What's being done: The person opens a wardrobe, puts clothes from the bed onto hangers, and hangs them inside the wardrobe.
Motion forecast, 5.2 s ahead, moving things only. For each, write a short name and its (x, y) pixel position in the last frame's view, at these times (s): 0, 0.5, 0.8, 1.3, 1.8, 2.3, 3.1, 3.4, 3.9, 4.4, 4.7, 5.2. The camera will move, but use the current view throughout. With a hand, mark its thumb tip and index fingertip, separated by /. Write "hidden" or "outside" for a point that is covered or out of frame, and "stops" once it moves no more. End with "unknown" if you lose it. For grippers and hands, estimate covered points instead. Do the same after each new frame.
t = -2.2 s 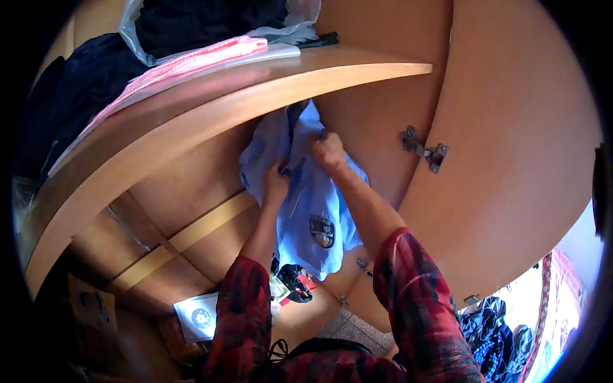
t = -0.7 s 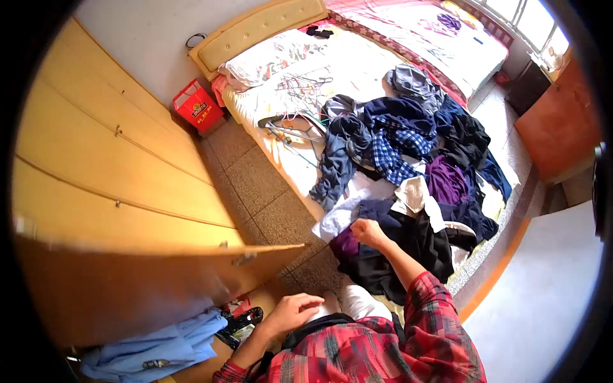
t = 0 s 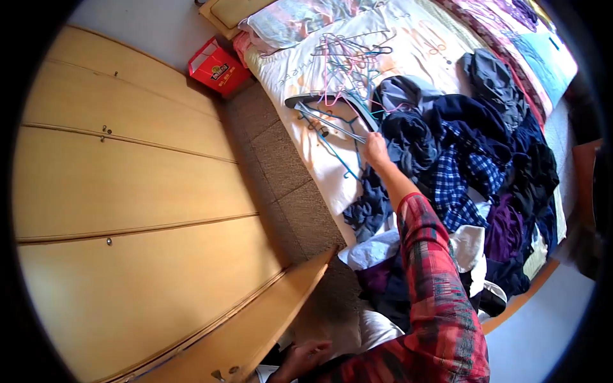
pink wire hanger: (352, 107) (345, 107) (356, 129) (413, 157) (558, 194) hidden outside outside outside outside outside outside
black trousers with white lining: (460, 278) (460, 278) (460, 278) (460, 278) (460, 278) (460, 278) (460, 278) (460, 278) (460, 278) (439, 313) (473, 366) hidden
wide gray plastic hanger: (330, 103) (330, 103) (337, 126) (359, 168) (363, 176) stops
blue-gray striped garment: (412, 142) (412, 142) (412, 142) (419, 154) (476, 192) (462, 228) stops
left hand: (326, 352)/(328, 344) (324, 345)/(326, 339) (323, 345)/(323, 339) (330, 355)/(333, 346) (320, 376)/(325, 368) outside outside outside outside outside outside outside
right hand: (369, 141)/(367, 138) (359, 136)/(364, 133) (376, 164)/(376, 160) (415, 181)/(410, 180) (553, 205)/(559, 199) unknown

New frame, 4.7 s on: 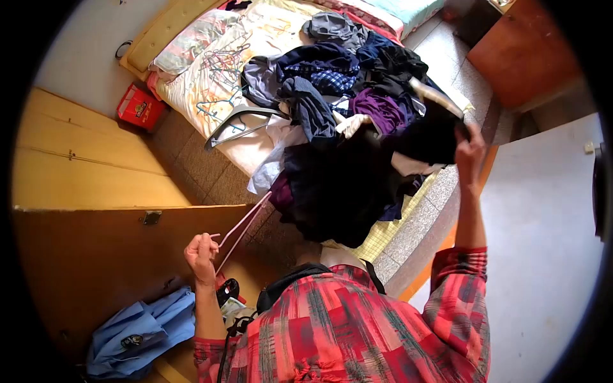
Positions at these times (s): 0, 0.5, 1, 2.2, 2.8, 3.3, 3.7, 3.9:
pink wire hanger: (239, 233) (216, 254) (199, 257) (248, 253) (238, 217) (333, 190) (361, 179) (375, 183)
black trousers with white lining: (374, 177) (477, 128) (425, 132) (308, 205) (369, 221) (357, 246) stops
left hand: (204, 234)/(211, 249) (181, 250)/(192, 263) (173, 254)/(177, 246) (264, 170)/(270, 145) (259, 173)/(244, 177) (243, 164)/(282, 157) (301, 209)/(293, 150) (331, 223)/(326, 180)
right hand: (459, 129)/(460, 120) (544, 53)/(543, 30) (538, 82)/(526, 55) (361, 165)/(358, 169) (387, 153)/(380, 158) (331, 206)/(340, 164) (355, 157)/(344, 168) (345, 166)/(332, 180)

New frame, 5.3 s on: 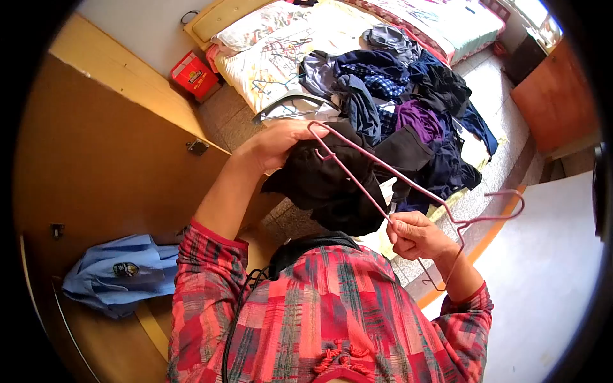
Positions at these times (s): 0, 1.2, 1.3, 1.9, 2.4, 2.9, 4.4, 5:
pink wire hanger: (397, 201) (392, 218) (391, 224) (368, 230) (454, 181) (400, 178) (429, 193) (392, 208)
black trousers with white lining: (330, 177) (319, 189) (319, 189) (338, 194) (339, 189) (335, 178) (337, 191) (332, 196)
left hand: (320, 124)/(330, 129) (295, 159)/(317, 146) (297, 159)/(319, 148) (317, 183)/(329, 177) (324, 168)/(339, 156) (302, 127)/(328, 131) (302, 170)/(316, 168) (304, 169)/(315, 168)
right hand: (398, 220)/(396, 240) (395, 218)/(399, 236) (397, 220)/(402, 239) (387, 235)/(397, 250) (428, 216)/(433, 234) (386, 213)/(378, 223) (442, 215)/(439, 202) (431, 206)/(424, 204)

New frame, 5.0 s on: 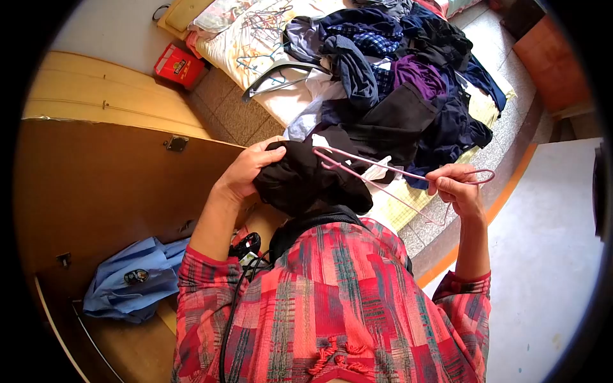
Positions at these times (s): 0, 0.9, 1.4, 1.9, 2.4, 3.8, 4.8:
pink wire hanger: (393, 182) (341, 133) (309, 2) (223, 29) (276, 74) (123, 217) (121, 325)
black trousers with white lining: (316, 177) (304, 154) (278, 113) (298, 136) (310, 168) (295, 184) (212, 257)
left hand: (284, 149)/(298, 145) (266, 155)/(278, 75) (181, 11)/outside (118, 79)/(115, 60) (156, 140)/(150, 118) (117, 242)/(112, 233) (139, 331)/(133, 335)
right hand: (438, 178)/(430, 175) (429, 123)/(409, 118) (363, 169)/(386, 151) (451, 142)/(433, 143) (428, 171)/(414, 156) (353, 241)/(318, 214) (114, 321)/(134, 320)

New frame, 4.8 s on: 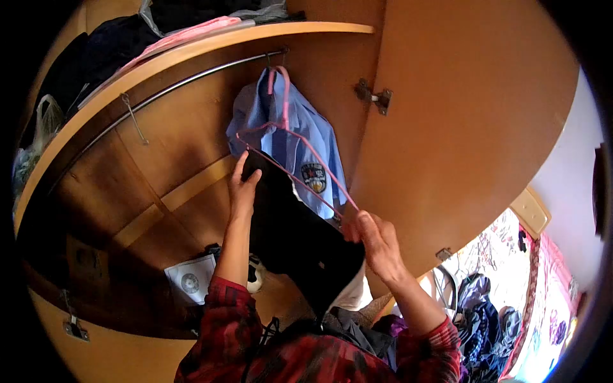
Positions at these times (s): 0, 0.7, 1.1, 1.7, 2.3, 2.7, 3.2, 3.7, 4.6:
pink wire hanger: (292, 163) (261, 99) (269, 108) (270, 107) (275, 108) (275, 108) hidden hidden hidden
black trousers with white lining: (302, 244) (273, 188) (287, 193) (275, 189) (271, 195) (263, 191) (248, 206) stops
left hand: (261, 170)/(250, 152) (238, 127)/(235, 112) (254, 148)/(251, 140) (250, 170)/(252, 163) (280, 192)/(273, 195) (273, 196)/(274, 188) (369, 291)/(379, 282) (422, 308)/(424, 301) (427, 309)/(427, 305)
right hand: (364, 212)/(352, 236) (284, 103)/(279, 127) (291, 118)/(289, 137) (298, 116)/(295, 133) (322, 144)/(320, 143) (373, 233)/(370, 227) (381, 308)/(381, 308) (451, 326)/(450, 328) (447, 314)/(445, 314)

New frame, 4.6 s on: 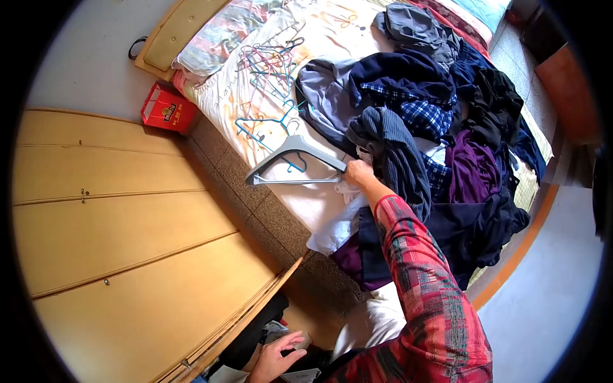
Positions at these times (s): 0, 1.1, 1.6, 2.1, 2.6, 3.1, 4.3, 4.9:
wide gray plastic hanger: (295, 158) (392, 370) (366, 366) (351, 340) (348, 336) (354, 340) outside outside
purple garment: (471, 168) (471, 168) (471, 168) (471, 168) (471, 168) (495, 209) outside (468, 364)
left hand: (302, 352)/(299, 333) outside/(344, 366) outside/(367, 378) (363, 380)/(352, 362) (358, 371)/(347, 352) outside/(338, 375) outside outside
right hand: (349, 173)/(349, 170) outside/(435, 380) (442, 347)/(448, 336) (507, 217)/(519, 207) (451, 173)/(451, 170) (526, 177)/(533, 171) outside outside

